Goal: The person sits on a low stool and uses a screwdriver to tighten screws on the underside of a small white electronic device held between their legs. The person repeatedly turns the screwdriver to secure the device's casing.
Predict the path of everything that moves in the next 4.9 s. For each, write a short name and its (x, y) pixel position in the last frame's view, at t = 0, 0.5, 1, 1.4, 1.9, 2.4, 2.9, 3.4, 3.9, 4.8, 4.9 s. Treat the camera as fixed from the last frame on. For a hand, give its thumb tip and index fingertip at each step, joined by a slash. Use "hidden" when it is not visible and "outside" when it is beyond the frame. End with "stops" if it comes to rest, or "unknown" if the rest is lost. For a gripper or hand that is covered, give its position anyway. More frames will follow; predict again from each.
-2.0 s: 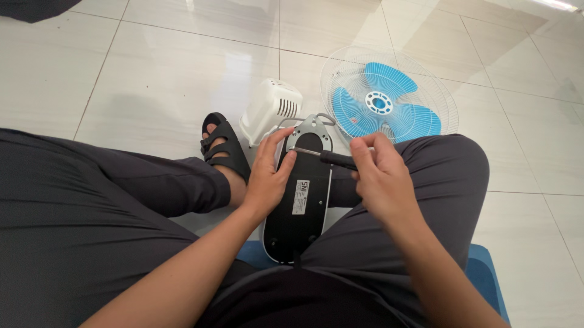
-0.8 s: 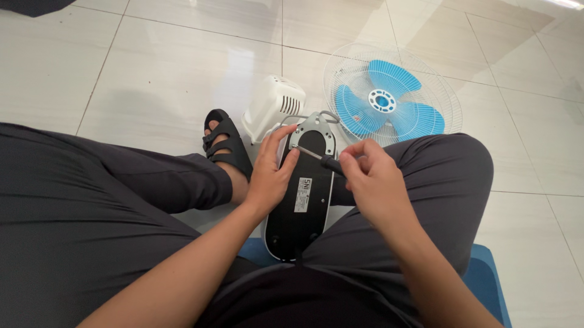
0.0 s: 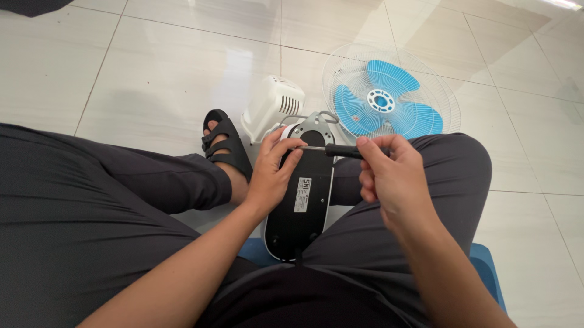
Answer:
black-handled screwdriver: (338, 150) (336, 157) (338, 156) (336, 157) (336, 158) (337, 156) (337, 155) (334, 158) (319, 172) (315, 146) (322, 147)
left hand: (300, 152)/(304, 145) (300, 152)/(297, 132) (299, 152)/(296, 133) (297, 151)/(295, 133) (297, 152)/(296, 133) (297, 152)/(296, 133) (297, 151)/(296, 132) (297, 152)/(295, 132) (297, 152)/(296, 133) (293, 160)/(296, 132) (292, 161)/(295, 128)
right hand: (363, 142)/(366, 150) (363, 141)/(353, 145) (367, 140)/(358, 153) (359, 153)/(352, 153) (353, 153)/(357, 147) (350, 155)/(354, 144) (348, 162)/(351, 152) (349, 155)/(350, 147) (324, 185)/(323, 168) (295, 145)/(299, 156) (301, 146)/(305, 152)

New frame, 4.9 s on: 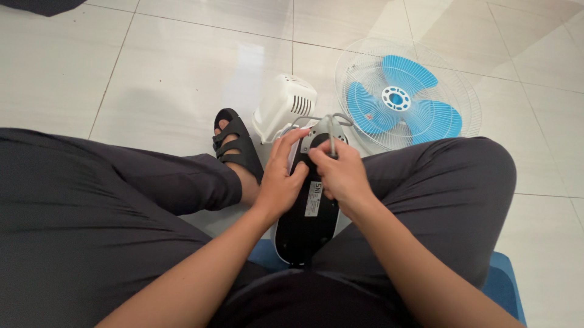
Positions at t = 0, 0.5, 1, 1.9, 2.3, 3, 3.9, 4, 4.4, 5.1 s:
black-handled screwdriver: (333, 150) (381, 127) (342, 125) (343, 112) (329, 127) hidden (382, 166) (364, 171) (342, 165) (343, 162)
left hand: (303, 165)/(305, 131) (302, 169)/(306, 131) (300, 166)/(307, 127) (301, 166)/(306, 128) (300, 166)/(306, 128) (303, 164)/(309, 125) (311, 159)/(321, 124) (312, 155)/(321, 128) (306, 145)/(315, 128) (306, 142)/(315, 126)
right hand: (312, 150)/(316, 156) (365, 115)/(367, 118) (331, 132)/(334, 136) (338, 125)/(340, 126) (330, 140)/(330, 139) (325, 147)/(325, 146) (383, 168)/(369, 151) (364, 181)/(353, 160) (341, 179)/(332, 161) (344, 175)/(338, 158)

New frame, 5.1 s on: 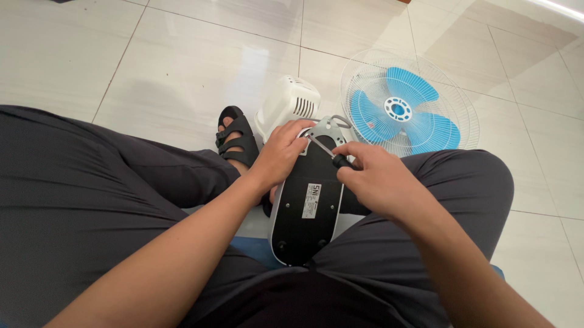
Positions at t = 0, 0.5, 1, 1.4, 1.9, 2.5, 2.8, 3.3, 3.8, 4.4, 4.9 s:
black-handled screwdriver: (339, 160) (342, 141) (337, 139) (327, 136) (335, 138) (345, 141) (342, 141) (340, 138) (347, 139) (338, 136) (345, 133)
left hand: (304, 140)/(313, 126) (305, 139)/(314, 127) (304, 139)/(311, 125) (303, 140)/(311, 125) (318, 139)/(321, 127) (317, 139)/(318, 135) (316, 139)/(314, 123) (315, 138)/(312, 124) (315, 138)/(316, 134) (318, 144)/(310, 119) (317, 145)/(312, 123)
right hand: (339, 173)/(334, 157) (355, 143)/(346, 146) (334, 144)/(352, 152) (347, 156)/(353, 149) (339, 120)/(351, 126) (360, 120)/(369, 139) (350, 123)/(366, 146) (343, 136)/(362, 140) (379, 118)/(372, 141) (346, 139)/(356, 131) (365, 121)/(374, 130)

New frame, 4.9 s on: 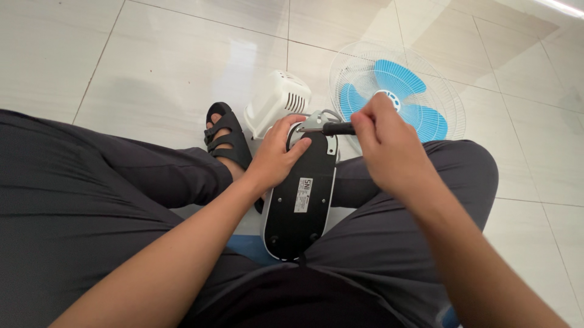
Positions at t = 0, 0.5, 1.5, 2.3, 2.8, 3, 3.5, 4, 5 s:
black-handled screwdriver: (336, 128) (338, 134) (333, 134) (335, 135) (334, 134) (328, 135) (346, 135) (337, 129) (340, 136)
right hand: (355, 117)/(364, 125) (358, 121)/(365, 152) (346, 129)/(359, 140) (333, 138)/(335, 129) (343, 124)/(360, 143) (337, 133)/(352, 138) (382, 119)/(372, 138) (358, 114)/(371, 146) (367, 108)/(380, 155)

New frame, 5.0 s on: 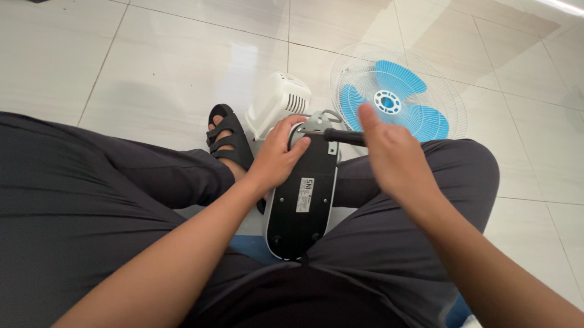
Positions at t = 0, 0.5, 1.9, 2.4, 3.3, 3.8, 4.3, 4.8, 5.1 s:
right hand: (365, 108)/(378, 154) (376, 109)/(375, 122) (368, 119)/(364, 121) (361, 121)/(368, 117) (367, 119)/(371, 125) (376, 114)/(381, 148) (361, 122)/(369, 130) (351, 128)/(361, 129) (364, 120)/(370, 129)

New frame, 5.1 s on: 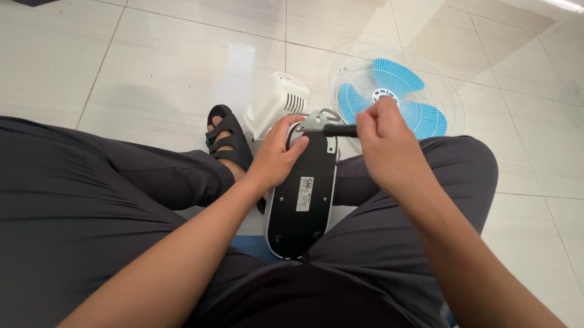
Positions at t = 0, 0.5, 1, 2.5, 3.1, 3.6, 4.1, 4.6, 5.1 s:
right hand: (360, 117)/(366, 126) (364, 111)/(369, 129) (364, 115)/(369, 127) (356, 121)/(361, 119) (357, 122)/(365, 115) (360, 109)/(369, 107) (360, 111)/(372, 106) (360, 115)/(377, 106) (363, 114)/(381, 104)

